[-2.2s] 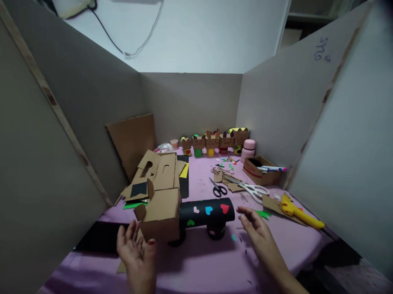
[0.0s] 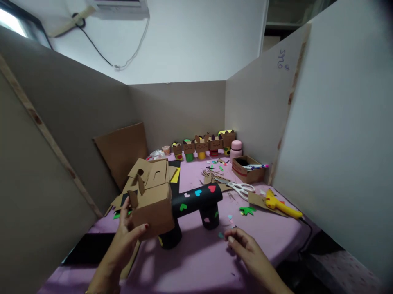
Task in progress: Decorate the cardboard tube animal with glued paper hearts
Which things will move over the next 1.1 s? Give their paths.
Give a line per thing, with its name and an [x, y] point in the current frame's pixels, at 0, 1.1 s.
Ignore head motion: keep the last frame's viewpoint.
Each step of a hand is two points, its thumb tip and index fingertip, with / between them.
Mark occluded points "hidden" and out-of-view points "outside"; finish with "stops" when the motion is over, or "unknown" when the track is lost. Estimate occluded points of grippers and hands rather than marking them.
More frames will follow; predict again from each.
cardboard animal with black tube body and paper hearts: [176, 207] [172, 220]
left hand: [149, 220]/[131, 198] [123, 230]/[136, 219]
right hand: [229, 236]/[225, 238] [225, 211]/[218, 209]

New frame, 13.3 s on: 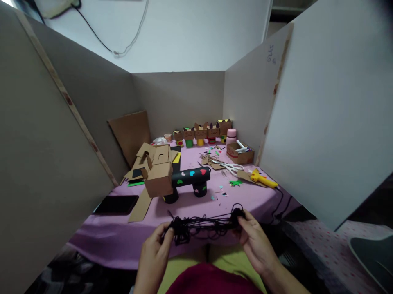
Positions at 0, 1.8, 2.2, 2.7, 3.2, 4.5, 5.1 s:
bundle of black yarn: [206, 225] [227, 250] [215, 252] [220, 250] [219, 264] [218, 264] [212, 263]
right hand: [235, 216]/[234, 211] [221, 249]/[218, 237] [220, 239]/[216, 249] [223, 236]/[221, 238] [229, 244]/[234, 249] [207, 214]/[205, 224] [204, 234]/[208, 246]

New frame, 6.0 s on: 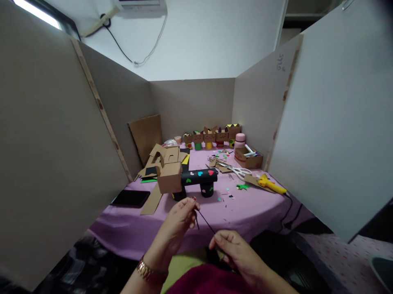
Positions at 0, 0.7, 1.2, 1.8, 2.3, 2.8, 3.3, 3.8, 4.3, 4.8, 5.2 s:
bundle of black yarn: [215, 256] [216, 255] [211, 253] [224, 254] [224, 256] [225, 257] [224, 256] [210, 241] [210, 241] [212, 250] [222, 258]
left hand: [199, 198]/[198, 207] [201, 201]/[203, 211] [204, 207]/[203, 217] [205, 220]/[200, 231] [216, 230]/[221, 221] [218, 225]/[215, 233] [211, 222]/[209, 224] [206, 217]/[211, 217] [202, 215]/[202, 218] [201, 213]/[201, 216] [209, 220]/[209, 225]
right hand: [214, 234]/[211, 250] [221, 224]/[215, 214] [208, 225]/[208, 239] [218, 217]/[223, 229] [215, 221]/[214, 231] [219, 212]/[223, 225] [216, 215]/[218, 227] [205, 240]/[212, 245] [212, 243]/[216, 245] [209, 239]/[216, 247] [227, 208]/[222, 217]

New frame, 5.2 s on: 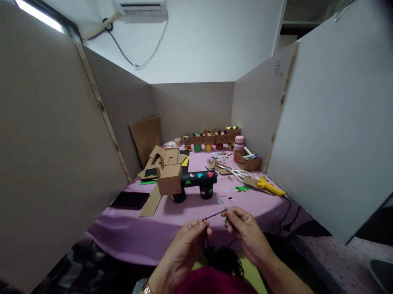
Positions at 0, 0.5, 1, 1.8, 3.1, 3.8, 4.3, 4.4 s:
bundle of black yarn: [222, 259] [223, 259] [218, 258] [205, 228] [207, 226] [221, 258] [217, 259] [218, 261]
left hand: [209, 222]/[209, 226] [209, 224]/[210, 226] [198, 215]/[198, 214] [204, 218]/[202, 218] [200, 218]/[196, 221] [199, 221]/[192, 221] [205, 226]/[202, 226] [203, 225]/[199, 226]
right hand: [226, 210]/[222, 218] [228, 203]/[224, 212] [212, 228]/[205, 223] [205, 231]/[204, 245] [213, 224]/[215, 238] [214, 226]/[218, 245] [206, 229]/[203, 241] [206, 230]/[207, 244]

